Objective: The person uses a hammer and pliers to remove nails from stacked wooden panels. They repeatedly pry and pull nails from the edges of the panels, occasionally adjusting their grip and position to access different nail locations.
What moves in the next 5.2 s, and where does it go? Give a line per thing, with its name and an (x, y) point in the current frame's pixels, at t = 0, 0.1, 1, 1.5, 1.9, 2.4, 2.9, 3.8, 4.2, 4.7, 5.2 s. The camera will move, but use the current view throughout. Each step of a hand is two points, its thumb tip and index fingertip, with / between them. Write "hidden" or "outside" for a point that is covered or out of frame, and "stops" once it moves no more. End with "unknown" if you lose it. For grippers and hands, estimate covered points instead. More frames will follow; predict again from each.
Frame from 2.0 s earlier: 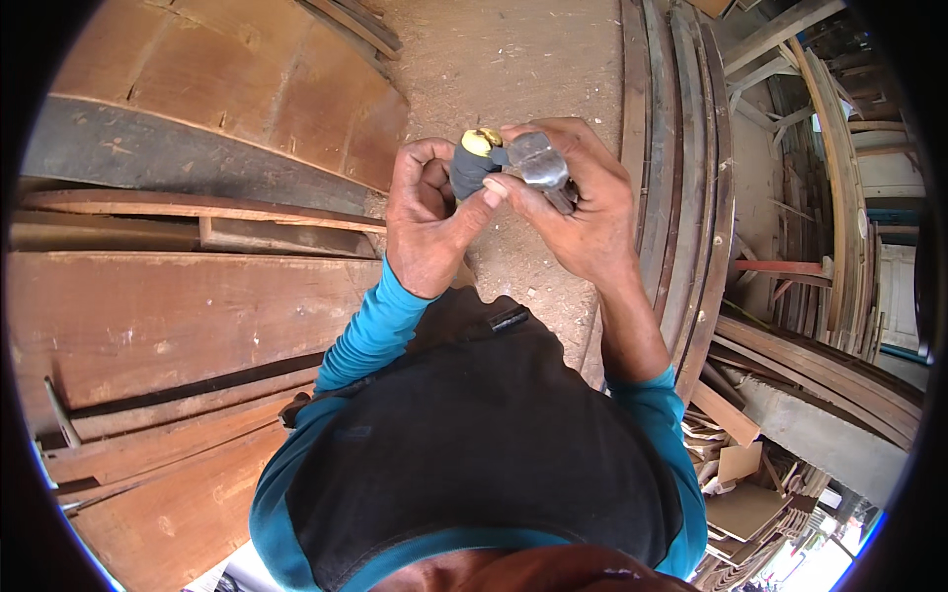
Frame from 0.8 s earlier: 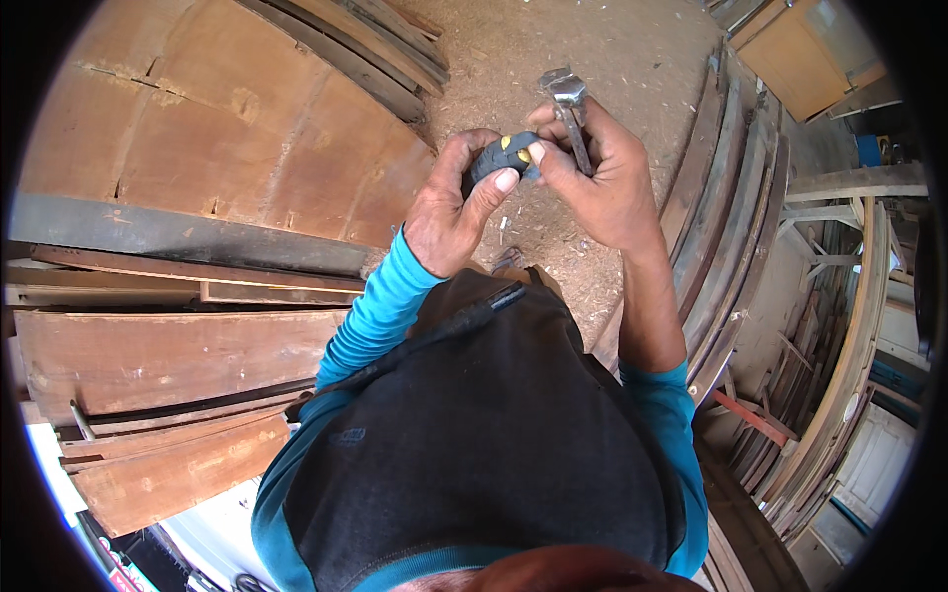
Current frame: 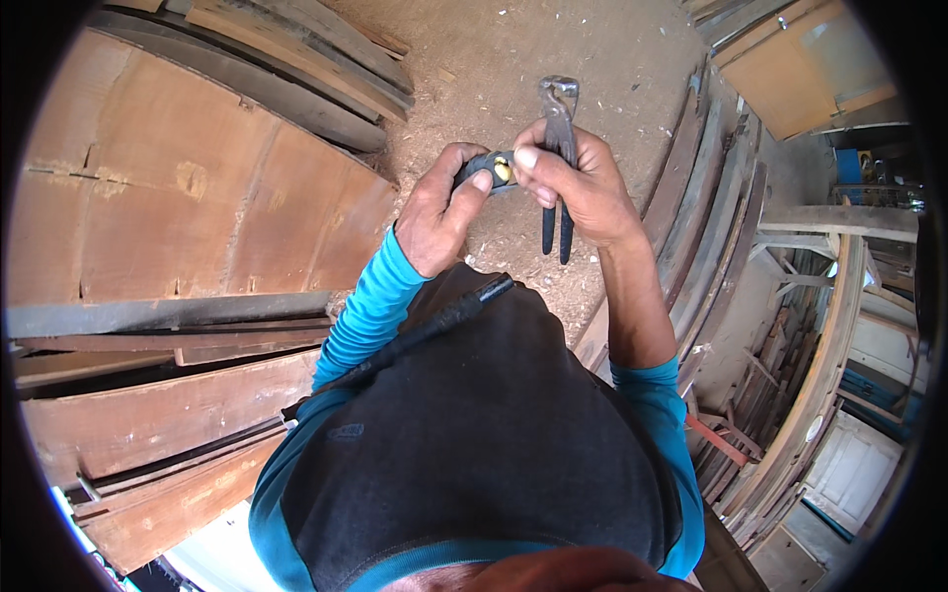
screwdriver with black and yellow handle: (489, 170) (472, 137) (363, 42) outside outside outside (209, 130) hidden hidden hidden hidden
steel pincers with black grips: (558, 155) (537, 119) (415, 15) outside outside (453, 35) outside outside outside outside outside
claw hammer with black grip: (403, 345) (392, 313) (362, 86) (460, 25) (453, 46) (445, 70) (312, 115) outside outside outside outside
left hand: (483, 178)/(483, 164) (462, 144)/(469, 135) (330, 21)/(363, 24) outside outside outside/(288, 1) (195, 111)/(198, 127) unknown
right hand: (519, 159)/(514, 158) (496, 127)/(497, 125) (385, 30)/(386, 26) outside outside (464, 75)/(438, 83) (358, 90)/(348, 94) outside outside outside outside

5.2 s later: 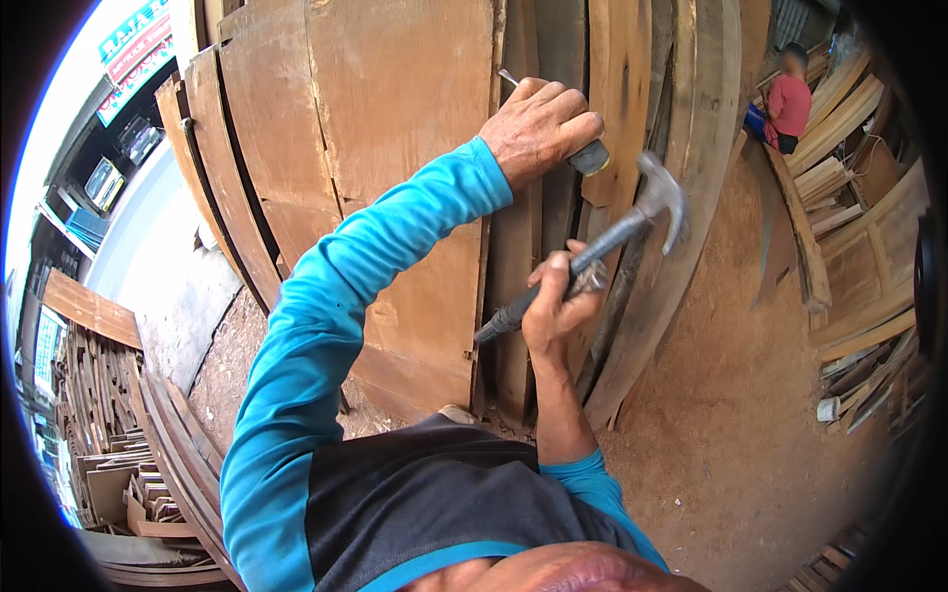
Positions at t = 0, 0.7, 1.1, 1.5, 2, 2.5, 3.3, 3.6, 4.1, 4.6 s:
screwdriver with black and yellow handle: (567, 138) (570, 128) (560, 119) (576, 115) (560, 122) (553, 128) (558, 123) (562, 122) (558, 120) (558, 112)
steel pincers with black grips: (585, 283) (586, 279) (578, 265) (610, 266) (596, 289) (599, 297) (590, 297) (582, 270) (575, 265) (573, 251)
claw hammer with black grip: (587, 260) (576, 263) (566, 256) (566, 286) (575, 291) (582, 295) (575, 290) (564, 260) (555, 258) (561, 243)
left hand: (572, 136)/(588, 127) (572, 127)/(590, 118) (562, 122)/(581, 110) (577, 115)/(578, 109) (564, 120)/(568, 117) (557, 117)/(564, 115) (560, 115)/(570, 111) (561, 112)/(570, 110) (558, 110)/(567, 108) (557, 102)/(568, 99)
right hand: (556, 259)/(569, 244) (558, 246)/(561, 243) (557, 240)/(553, 238) (566, 260)/(564, 256) (566, 272)/(563, 271) (574, 278)/(573, 277) (567, 275)/(568, 270) (562, 245)/(564, 240) (551, 231)/(541, 235) (544, 233)/(545, 235)

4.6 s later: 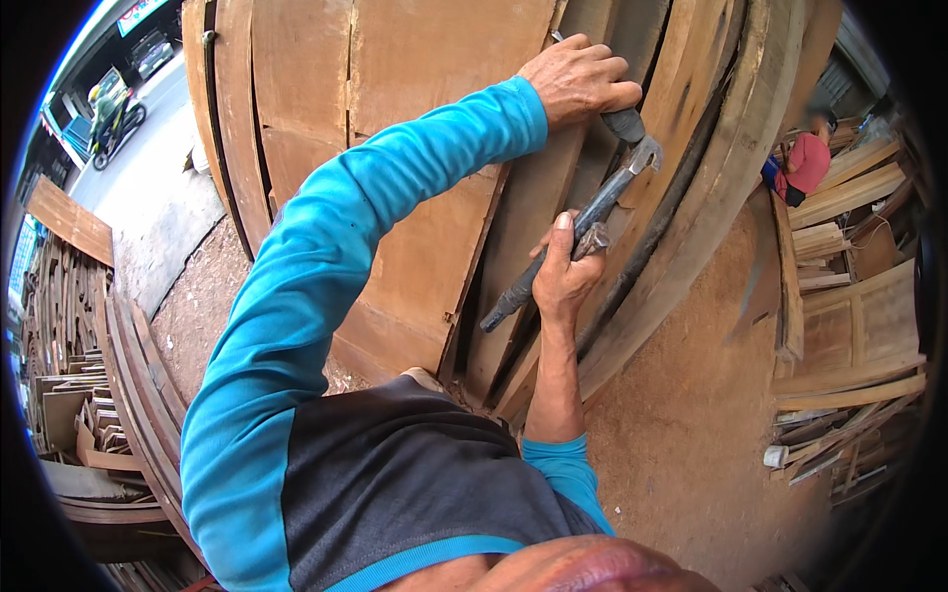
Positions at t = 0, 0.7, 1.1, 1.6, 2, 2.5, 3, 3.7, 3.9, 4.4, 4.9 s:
screwdriver with black and yellow handle: (606, 104) (589, 102) (495, 306) (304, 311) (309, 370) (346, 463) (338, 474) (306, 433) (313, 431) (310, 414) (316, 402)
steel pincers with black grips: (588, 243) (615, 312) (513, 366) (427, 416) (463, 400) (617, 193) (652, 70) (616, 41) (605, 34) (577, 16) (594, 45)
claw hammer with black grip: (578, 232) (602, 303) (504, 362) (346, 374) (350, 416) (377, 482) (353, 483) (323, 457) (328, 454) (326, 440) (330, 431)
left hand: (607, 94)/(619, 94) (603, 105)/(607, 91) (520, 330)/(513, 308) (336, 313)/(339, 311) (334, 364)/(339, 365) (368, 455)/(372, 456) (350, 469)/(353, 472) (320, 436)/(320, 440) (325, 434)/(326, 438) (325, 420)/(327, 423) (327, 405)/(330, 412)
right hand: (564, 218)/(563, 220) (603, 287)/(593, 289) (494, 352)/(492, 353) (410, 404)/(405, 406) (467, 413)/(457, 406) (652, 252)/(644, 186) (703, 107)/(665, 48) (659, 80)/(627, 16) (649, 69)/(630, 1) (613, 44)/outside (639, 81)/(603, 24)

